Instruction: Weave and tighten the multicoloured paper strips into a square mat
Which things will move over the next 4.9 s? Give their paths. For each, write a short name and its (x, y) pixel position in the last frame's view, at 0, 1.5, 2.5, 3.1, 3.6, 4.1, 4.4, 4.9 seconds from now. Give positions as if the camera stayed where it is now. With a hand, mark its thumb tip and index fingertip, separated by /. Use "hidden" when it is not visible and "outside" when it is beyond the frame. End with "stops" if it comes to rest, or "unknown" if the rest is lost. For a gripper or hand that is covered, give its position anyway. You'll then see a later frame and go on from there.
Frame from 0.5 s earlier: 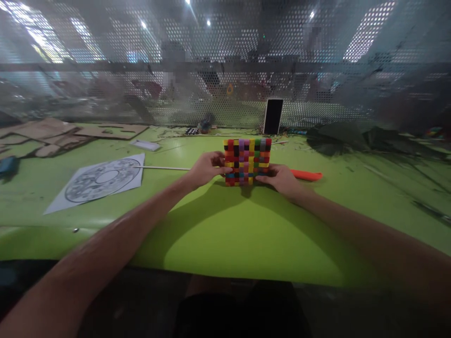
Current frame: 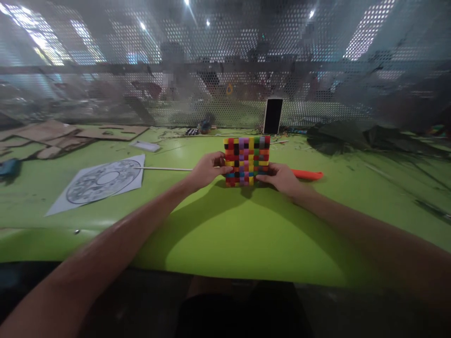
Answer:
multicoloured woven paper mat: (247, 161) (251, 158) (248, 158) (259, 164) (248, 159) stops
left hand: (235, 169)/(232, 164) (242, 183)/(237, 184) (246, 184)/(241, 182) (246, 186)/(244, 187) (240, 171)/(227, 184) (240, 168)/(231, 181) (240, 178)/(237, 174) (240, 178)/(237, 174)
right hand: (254, 177)/(253, 169) (253, 181)/(254, 171) (250, 186)/(251, 176) (252, 187)/(250, 178) (251, 184)/(255, 182) (252, 174)/(251, 174) (254, 172)/(252, 169) (253, 177)/(251, 167)

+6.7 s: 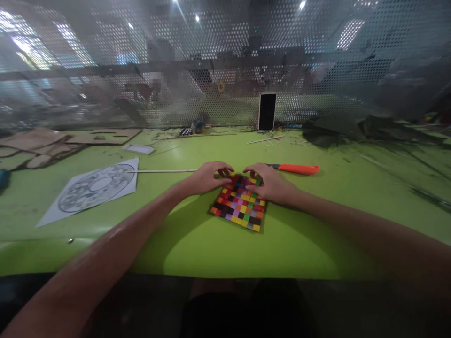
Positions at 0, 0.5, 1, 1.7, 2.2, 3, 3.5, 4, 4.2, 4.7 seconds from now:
multicoloured woven paper mat: (240, 201) (254, 181) (241, 160) (241, 164) (242, 164) (240, 169) (241, 158) (241, 158) (241, 157) (241, 179)
left hand: (232, 180)/(233, 174) (239, 183)/(234, 186) (231, 162)/(230, 164) (233, 166)/(231, 174) (232, 165)/(231, 174) (225, 155)/(228, 159) (238, 176)/(233, 174) (236, 172)/(231, 172) (238, 173)/(233, 172) (232, 162)/(231, 165)
right hand: (246, 186)/(243, 173) (261, 160)/(264, 149) (257, 167)/(254, 159) (251, 174)/(250, 165) (251, 173)/(250, 167) (253, 165)/(253, 166) (256, 158)/(256, 168) (252, 165)/(257, 171) (250, 167)/(257, 173) (254, 182)/(260, 179)

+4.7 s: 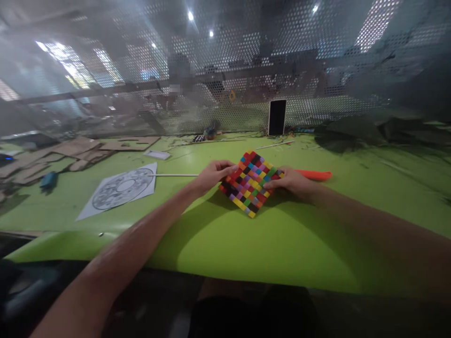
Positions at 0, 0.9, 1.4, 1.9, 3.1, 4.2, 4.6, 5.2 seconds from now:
multicoloured woven paper mat: (249, 184) (246, 184) (246, 183) (246, 182) (248, 193) (253, 193) stops
left hand: (241, 167)/(240, 171) (245, 172)/(237, 185) (241, 169)/(239, 182) (240, 170)/(241, 179) (256, 183)/(251, 185) (244, 185)/(241, 193) (245, 186)/(241, 193) (247, 188)/(241, 194)
right hand: (262, 187)/(268, 185) (259, 180)/(261, 178) (257, 183)/(256, 178) (259, 178)/(257, 169) (251, 188)/(256, 177) (259, 182)/(257, 173) (254, 184)/(256, 176) (256, 186)/(257, 177)

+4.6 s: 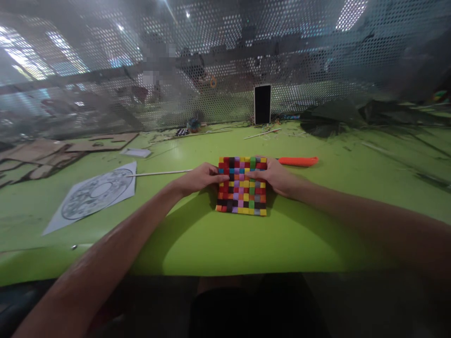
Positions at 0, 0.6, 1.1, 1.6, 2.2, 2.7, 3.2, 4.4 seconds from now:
multicoloured woven paper mat: (242, 185) (244, 185) (238, 186) (236, 188) (232, 185) (233, 185) (237, 171) (238, 148)
left hand: (233, 178)/(231, 185) (235, 180)/(230, 187) (232, 169)/(231, 171) (228, 163)/(228, 167) (224, 162)/(228, 164) (225, 162)/(227, 164) (229, 168)/(226, 154) (234, 173)/(230, 180)
right hand: (242, 175)/(244, 167) (244, 177)/(245, 167) (244, 178)/(244, 167) (243, 171)/(243, 170) (246, 165)/(244, 164) (247, 166)/(244, 168) (250, 161)/(250, 155) (243, 174)/(245, 167)

